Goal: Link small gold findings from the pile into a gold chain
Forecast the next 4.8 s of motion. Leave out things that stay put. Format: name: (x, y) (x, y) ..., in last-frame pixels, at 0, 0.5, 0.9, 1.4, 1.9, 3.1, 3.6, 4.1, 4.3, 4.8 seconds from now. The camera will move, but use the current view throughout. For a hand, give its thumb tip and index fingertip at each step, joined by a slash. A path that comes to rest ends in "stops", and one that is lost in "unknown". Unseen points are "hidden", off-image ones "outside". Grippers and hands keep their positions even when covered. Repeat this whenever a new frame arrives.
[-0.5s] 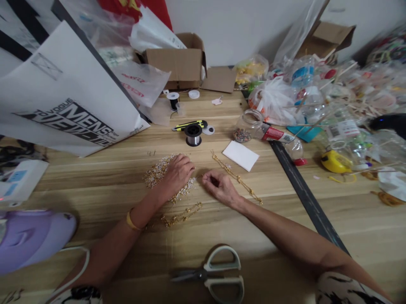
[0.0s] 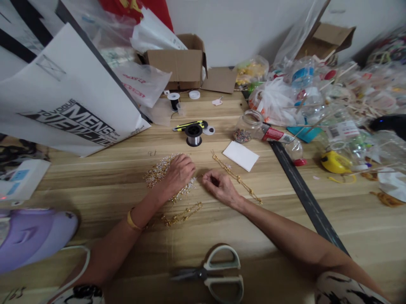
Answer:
thin wire with small gold findings: (203, 177) (197, 187) (190, 191) (187, 191) (189, 192) stops
small gold finding: hidden (187, 185) (185, 187) (185, 187) (187, 189) (186, 190) (186, 191) stops
left hand: (195, 169)/(195, 174) (187, 185)/(186, 189) (186, 188)/(185, 190) (185, 188)/(185, 190) (188, 190)/(186, 193) (187, 191)/(186, 193) stops
right hand: (204, 182)/(204, 185) (200, 189)/(200, 193) (192, 193)/(193, 197) stops

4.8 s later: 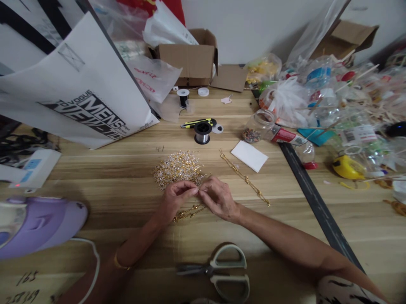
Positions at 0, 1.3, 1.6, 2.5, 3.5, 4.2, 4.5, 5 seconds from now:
left hand: (198, 191)/(197, 191) (197, 189)/(196, 192) (197, 189)/(197, 191) (198, 189)/(196, 191) (197, 189)/(196, 191) (195, 186)/(196, 187) (191, 205)/(191, 205) (155, 293)/(153, 256)

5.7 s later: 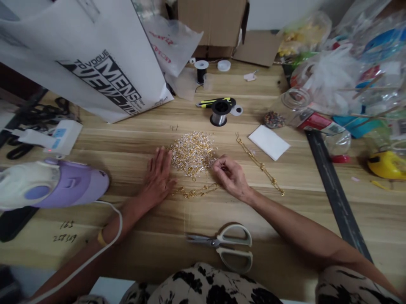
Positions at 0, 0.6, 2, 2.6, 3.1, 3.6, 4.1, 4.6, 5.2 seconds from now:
left hand: (181, 177)/(173, 151) (191, 161)/(187, 133) (183, 173)/(181, 179) (177, 171)/(178, 176) (181, 170)/(183, 175) (178, 170)/(179, 173) (180, 170)/(181, 174) (191, 173)/(192, 174) (202, 167)/(204, 170)

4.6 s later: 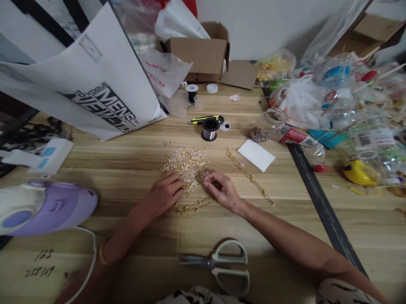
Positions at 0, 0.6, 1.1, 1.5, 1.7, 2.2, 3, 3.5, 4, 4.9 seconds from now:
thin wire with small gold findings: (204, 179) (205, 178) (204, 182) (202, 183) (202, 182) (210, 172) stops
left hand: (183, 188)/(185, 189) (194, 182)/(196, 185) (202, 183)/(202, 186) (200, 182)/(200, 186) (200, 182)/(200, 187) (196, 181)/(197, 183) (188, 172)/(191, 172) (192, 173)/(194, 174) (201, 178)/(199, 179) (191, 177)/(193, 180)
right hand: (204, 183)/(205, 187) (206, 180)/(207, 183) (205, 183)/(205, 186) (204, 184)/(203, 185) (204, 184)/(203, 186) (212, 172)/(213, 176) stops

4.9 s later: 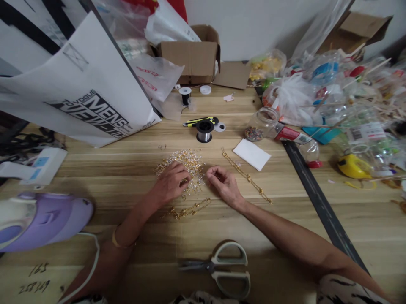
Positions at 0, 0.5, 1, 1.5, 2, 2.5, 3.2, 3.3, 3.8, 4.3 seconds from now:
thin wire with small gold findings: (207, 173) (206, 174) (207, 173) (206, 173) (206, 175) (204, 181) stops
left hand: (187, 180)/(189, 183) (194, 181)/(193, 186) (198, 181)/(197, 185) (199, 181)/(196, 186) (197, 178)/(198, 181) (199, 182)/(198, 180) stops
right hand: (207, 174)/(209, 178) (207, 175)/(208, 178) (207, 174)/(208, 178) (207, 174)/(208, 178) (206, 176)/(207, 180) (205, 182)/(204, 185) stops

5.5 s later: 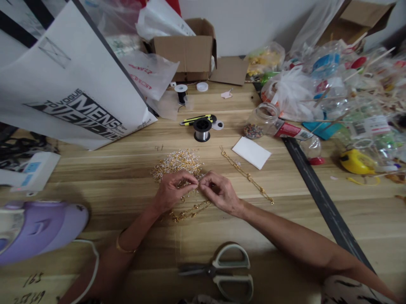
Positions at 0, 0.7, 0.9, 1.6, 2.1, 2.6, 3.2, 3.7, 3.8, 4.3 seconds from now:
left hand: (198, 186)/(197, 185) (198, 187)/(198, 188) (197, 184)/(197, 188) (198, 184)/(195, 189) (199, 185)/(196, 188) (196, 186)/(196, 188) (196, 189)/(193, 194) stops

